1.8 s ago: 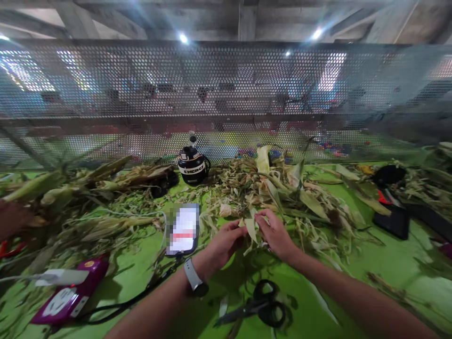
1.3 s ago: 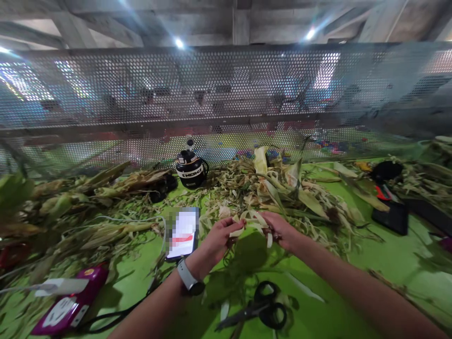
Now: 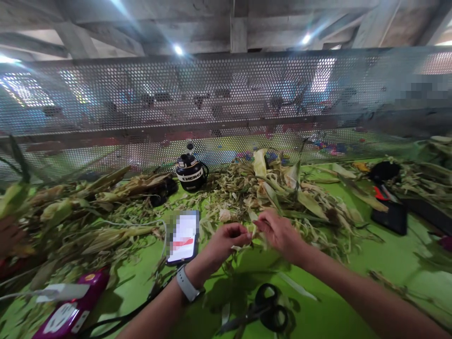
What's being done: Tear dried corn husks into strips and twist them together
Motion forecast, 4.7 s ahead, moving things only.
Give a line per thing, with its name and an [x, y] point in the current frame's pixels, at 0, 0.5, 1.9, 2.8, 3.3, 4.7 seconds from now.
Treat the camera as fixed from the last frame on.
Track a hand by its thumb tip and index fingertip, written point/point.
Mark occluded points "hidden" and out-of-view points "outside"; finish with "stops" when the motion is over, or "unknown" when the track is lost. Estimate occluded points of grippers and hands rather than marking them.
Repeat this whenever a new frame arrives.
left hand: [256, 236]/[249, 240] [255, 235]/[248, 235] [254, 234]/[250, 232] [250, 233]/[242, 229] [256, 241]/[247, 236] [256, 243]/[248, 241]
right hand: [255, 222]/[256, 227] [252, 217]/[257, 226] [254, 223]/[254, 233] [254, 227]/[262, 230] [258, 237]/[262, 238] [258, 241]/[258, 233]

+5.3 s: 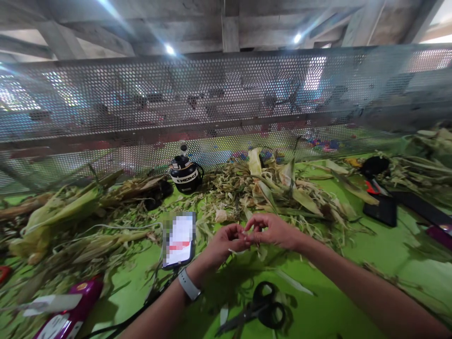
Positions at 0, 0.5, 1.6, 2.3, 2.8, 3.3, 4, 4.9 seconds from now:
pale green corn husk strips: [246, 234] [255, 249] [242, 226] [228, 237] [224, 239] [226, 249] [227, 274] [239, 281]
left hand: [255, 243]/[246, 241] [263, 259]/[259, 264] [245, 225]/[245, 235] [228, 239]/[233, 244] [224, 238]/[230, 246] [230, 243]/[235, 252] [248, 285]/[246, 286] [241, 273]/[231, 306]
right hand: [244, 240]/[244, 233] [242, 234]/[244, 235] [246, 221]/[250, 227] [234, 250]/[241, 255] [237, 254]/[229, 244] [238, 279]/[229, 282] [226, 273]/[219, 253] [209, 253]/[211, 252]

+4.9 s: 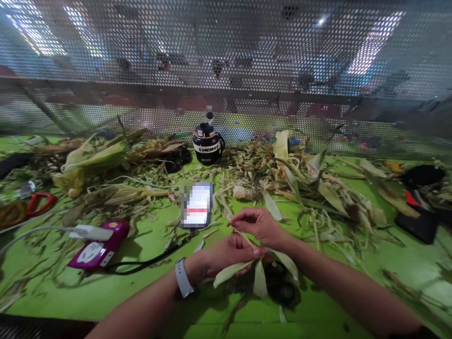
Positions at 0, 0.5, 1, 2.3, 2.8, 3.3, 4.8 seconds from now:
pale green corn husk strips: [259, 257] [255, 235] [248, 227] [242, 214] [241, 212] [245, 212] [258, 249]
left hand: [264, 251]/[248, 276] [260, 235]/[267, 242] [252, 227]/[255, 231] [241, 214]/[239, 221] [241, 213]/[240, 211] [245, 215]/[247, 221] [258, 247]/[258, 247]
right hand: [231, 225]/[231, 225] [242, 212]/[235, 215] [244, 214]/[244, 220] [245, 213]/[253, 221] [245, 221]/[254, 227] [247, 213]/[253, 229] [239, 222]/[234, 218]

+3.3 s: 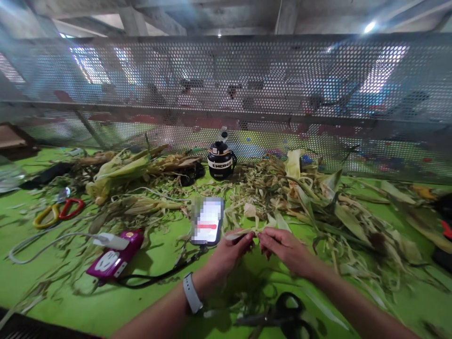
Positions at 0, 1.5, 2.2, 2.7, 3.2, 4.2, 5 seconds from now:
pale green corn husk strips: [256, 233] [269, 276] [272, 275] [276, 282] [263, 268] [248, 237] [249, 236]
left hand: [256, 236]/[257, 243] [269, 274]/[269, 274] unknown
right hand: [257, 234]/[264, 253] [250, 243]/[244, 238] [253, 236]/[251, 235] [248, 244]/[246, 246] [265, 251]/[262, 253] [254, 244]/[260, 244] [256, 235]/[263, 250]

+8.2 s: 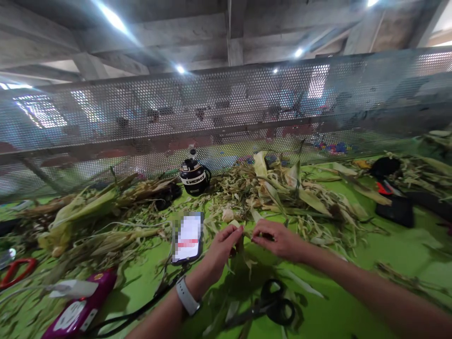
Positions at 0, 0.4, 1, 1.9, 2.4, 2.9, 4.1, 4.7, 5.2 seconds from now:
pale green corn husk strips: [246, 236] [249, 233] [252, 237] [235, 230] [243, 229] [249, 236] [246, 233] stops
left hand: [245, 228]/[243, 240] [253, 241]/[252, 241] [254, 240]/[251, 261] [237, 229]/[239, 225] [242, 232]/[243, 233] [248, 243]/[249, 242] [246, 237]/[248, 236] [245, 237]/[246, 237] [241, 233]/[242, 234]
right hand: [253, 238]/[252, 243] [252, 227]/[250, 236] [255, 228]/[254, 236] [238, 262]/[237, 247] [253, 234]/[252, 235] [254, 230]/[255, 233] [251, 241]/[249, 242] [252, 241]/[250, 241] [256, 236]/[250, 233]

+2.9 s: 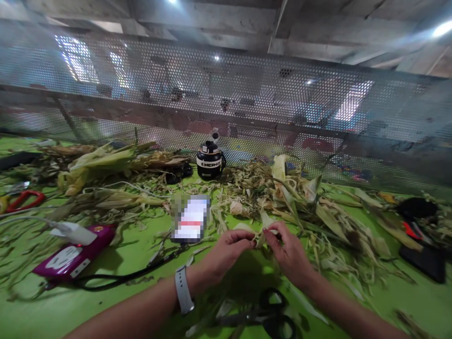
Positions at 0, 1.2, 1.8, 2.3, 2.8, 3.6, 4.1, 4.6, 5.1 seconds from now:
pale green corn husk strips: [259, 236] [256, 233] [255, 234] [255, 230] [252, 230] [253, 229] stops
left hand: [258, 244]/[258, 243] [258, 236]/[258, 236] [257, 237]/[256, 237] [252, 231]/[251, 233] [250, 230]/[248, 227] [253, 232]/[251, 229] [251, 229]/[250, 228] [257, 235]/[254, 228] [254, 232]/[253, 226]
right hand: [266, 232]/[265, 236] [259, 243]/[256, 243] [261, 243]/[258, 242] [267, 239]/[261, 234] [257, 256]/[255, 260] [262, 243]/[261, 245] [263, 243]/[262, 247] [259, 261]/[257, 261] [264, 237]/[261, 237]

